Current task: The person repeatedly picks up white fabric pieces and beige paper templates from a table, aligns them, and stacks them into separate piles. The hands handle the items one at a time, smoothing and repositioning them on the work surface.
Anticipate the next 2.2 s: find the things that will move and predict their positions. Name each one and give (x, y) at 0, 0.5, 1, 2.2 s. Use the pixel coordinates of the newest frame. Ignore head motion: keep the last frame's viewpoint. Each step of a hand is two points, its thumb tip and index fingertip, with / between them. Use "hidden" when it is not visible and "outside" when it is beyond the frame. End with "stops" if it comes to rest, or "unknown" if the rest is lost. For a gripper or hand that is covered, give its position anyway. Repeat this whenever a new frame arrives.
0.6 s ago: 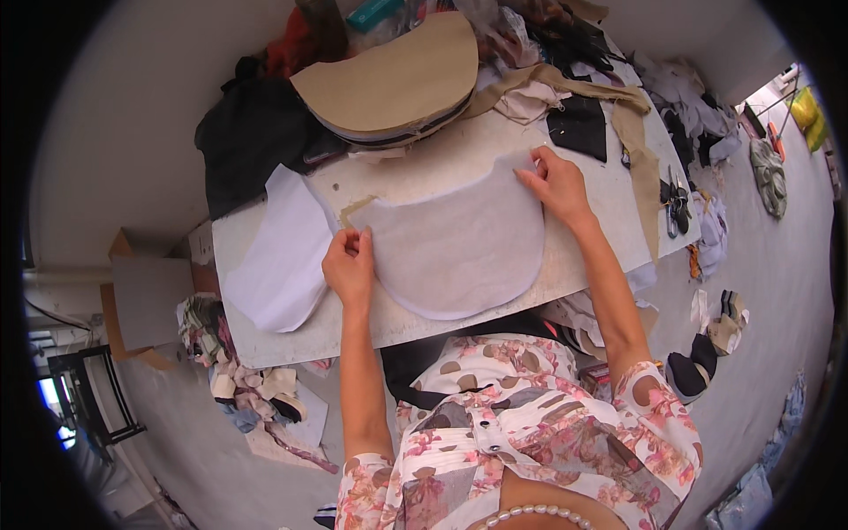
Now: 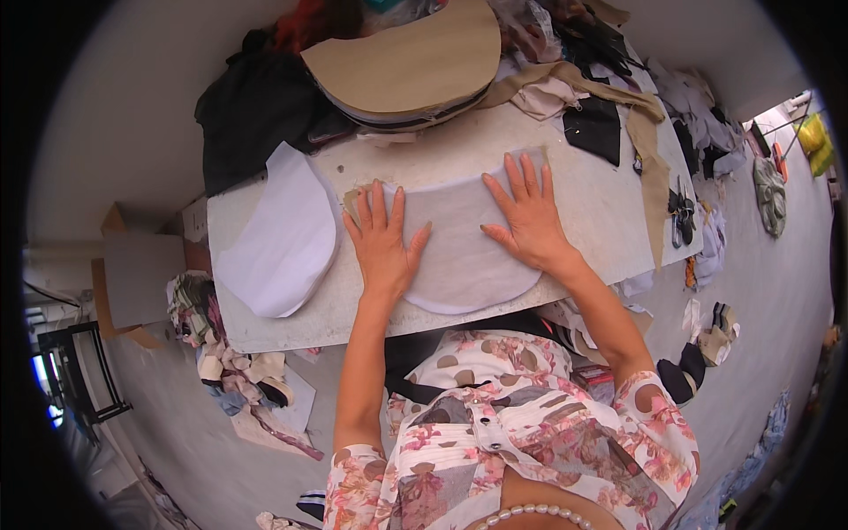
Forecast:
beige curved template piece: (408, 64) (408, 64) (403, 55) (431, 181)
left hand: (424, 227)/(397, 189) (405, 221)/(374, 187) (346, 148)/(370, 141) (281, 191)/(294, 170)
right hand: (487, 225)/(489, 173) (445, 149)/(453, 117) (395, 92)/(396, 91) (570, 104)/(550, 93)

